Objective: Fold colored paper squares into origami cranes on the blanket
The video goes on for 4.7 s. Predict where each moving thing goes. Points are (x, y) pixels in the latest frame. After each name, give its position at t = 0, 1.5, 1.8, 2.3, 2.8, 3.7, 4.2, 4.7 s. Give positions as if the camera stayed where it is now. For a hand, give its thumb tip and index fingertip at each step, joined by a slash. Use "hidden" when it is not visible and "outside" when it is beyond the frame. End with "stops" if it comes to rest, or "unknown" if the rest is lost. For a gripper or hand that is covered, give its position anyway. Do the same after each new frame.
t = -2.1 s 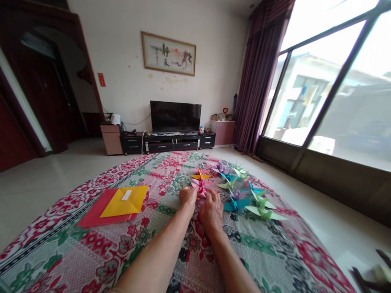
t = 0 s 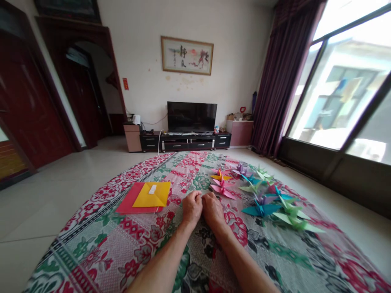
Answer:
stack of colored paper with yellow top sheet: (145, 197) (144, 195) (146, 195) (147, 194) (154, 190) stops
red paper square: hidden hidden (161, 202) (159, 197) (165, 193) (168, 194) hidden hidden
left hand: (197, 196)/(202, 194) (159, 207)/(157, 195) (156, 202)/(156, 195) (152, 195)/(152, 195) (156, 190)/(157, 193) (160, 192)/(160, 195) (168, 202)/(167, 193) (161, 198)/(163, 198)
right hand: (205, 199)/(201, 202) (165, 204)/(163, 194) (167, 206)/(161, 205) (160, 208)/(154, 210) (168, 200)/(164, 203) (169, 201)/(169, 197) (170, 203)/(168, 195) (171, 203)/(169, 199)

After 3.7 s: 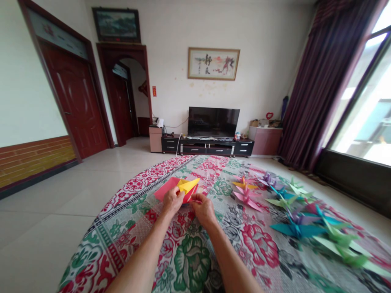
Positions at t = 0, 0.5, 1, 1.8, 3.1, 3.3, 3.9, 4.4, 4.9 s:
stack of colored paper with yellow top sheet: (178, 189) (179, 190) (179, 189) (183, 189) (187, 195) (188, 194) (191, 196) (191, 198) (192, 200)
red paper square: (190, 194) hidden hidden hidden (184, 207) (187, 207) (190, 208) (192, 212) (194, 214)
left hand: (182, 191)/(182, 194) (189, 202)/(189, 193) (183, 197)/(185, 198) (189, 197)/(189, 199) (172, 193)/(170, 186) (174, 195)/(171, 189) (168, 195)/(173, 192) (168, 194)/(173, 192) (175, 191)/(177, 187)
right hand: (191, 201)/(191, 197) (192, 203)/(190, 195) (193, 203)/(191, 199) (197, 197)/(196, 195) (194, 204)/(193, 205) (200, 201)/(196, 203) (202, 199)/(199, 202) (206, 203)/(200, 204) (210, 212)/(209, 200)

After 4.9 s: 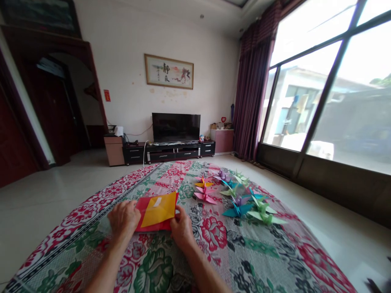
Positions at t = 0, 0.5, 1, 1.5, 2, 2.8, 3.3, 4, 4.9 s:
stack of colored paper with yellow top sheet: (154, 212) (151, 213) (151, 213) (153, 212) (147, 212) (138, 210) (133, 208) stops
red paper square: (157, 225) (177, 201) (177, 201) (179, 206) (178, 206) (178, 204) (177, 198) (181, 208) (184, 213)
left hand: (136, 207)/(138, 202) (170, 213)/(166, 205) (169, 215)/(167, 206) (163, 213)/(159, 203) (169, 217)/(165, 205) (154, 218)/(164, 207) (157, 204)/(161, 198) (171, 206)/(171, 205) (172, 210)/(170, 198)
right hand: (172, 218)/(171, 206) (172, 219)/(174, 205) (173, 219)/(171, 208) (183, 214)/(180, 205) (189, 212)/(184, 202) (195, 209)/(190, 200) (191, 206)/(188, 198) (194, 209)/(189, 208) (204, 222)/(196, 204)

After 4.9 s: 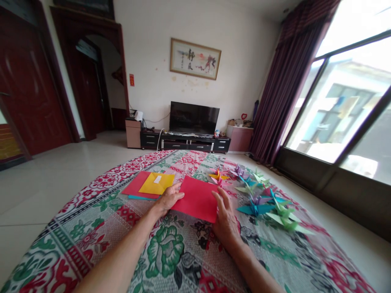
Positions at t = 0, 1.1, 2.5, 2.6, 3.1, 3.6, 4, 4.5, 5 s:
red paper square: (197, 199) (202, 203) (200, 216) (201, 216) (207, 197) (198, 203) stops
left hand: (186, 194)/(184, 183) (197, 197)/(198, 195) (189, 192)/(191, 185) (189, 193)/(191, 186) (190, 184)/(192, 184) (183, 189)/(188, 190) (189, 204)/(192, 206) (192, 200)/(196, 194) (193, 200)/(194, 200)
right hand: (218, 212)/(212, 192) (211, 207)/(209, 208) (214, 205)/(210, 207) (214, 204)/(210, 208) (222, 193)/(217, 190) (213, 215)/(206, 212) (210, 218)/(205, 219) (212, 202)/(213, 193) (210, 203)/(213, 200)

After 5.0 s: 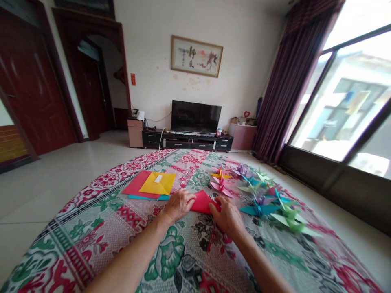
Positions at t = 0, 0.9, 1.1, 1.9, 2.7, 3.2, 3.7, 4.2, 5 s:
red paper square: (202, 203) (207, 211) (209, 211) (212, 198) (212, 197) (212, 197) (212, 197) (215, 197) (216, 197)
left hand: (194, 200)/(195, 200) (195, 202)/(198, 202) (198, 203)/(201, 202) (198, 191)/(197, 187) (198, 189)/(198, 190) (197, 188)/(198, 189) (197, 189)/(197, 192) (196, 188)/(197, 192) (193, 188)/(194, 189)
right hand: (211, 203)/(214, 200) (210, 206)/(209, 205) (211, 206)/(210, 209) (219, 195)/(216, 195) (220, 194)/(216, 194) (221, 193)/(218, 195) (222, 194)/(218, 195) (225, 193)/(219, 192) (226, 194)/(222, 193)

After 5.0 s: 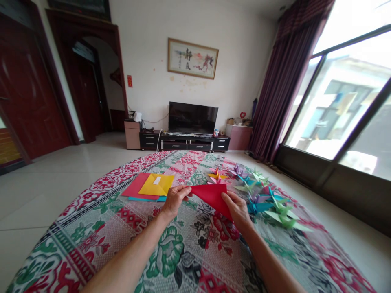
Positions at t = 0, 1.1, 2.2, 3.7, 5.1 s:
red paper square: (213, 197) (213, 197) (213, 197) (211, 198) (201, 211)
left hand: (192, 188)/(193, 190) (190, 190)/(190, 190) (191, 190)/(190, 191) (190, 186)/(190, 187) (195, 195)/(193, 198)
right hand: (222, 194)/(219, 193) (222, 195)/(218, 195) (222, 195)/(219, 197) (220, 194)/(219, 201) (209, 211)/(207, 214)

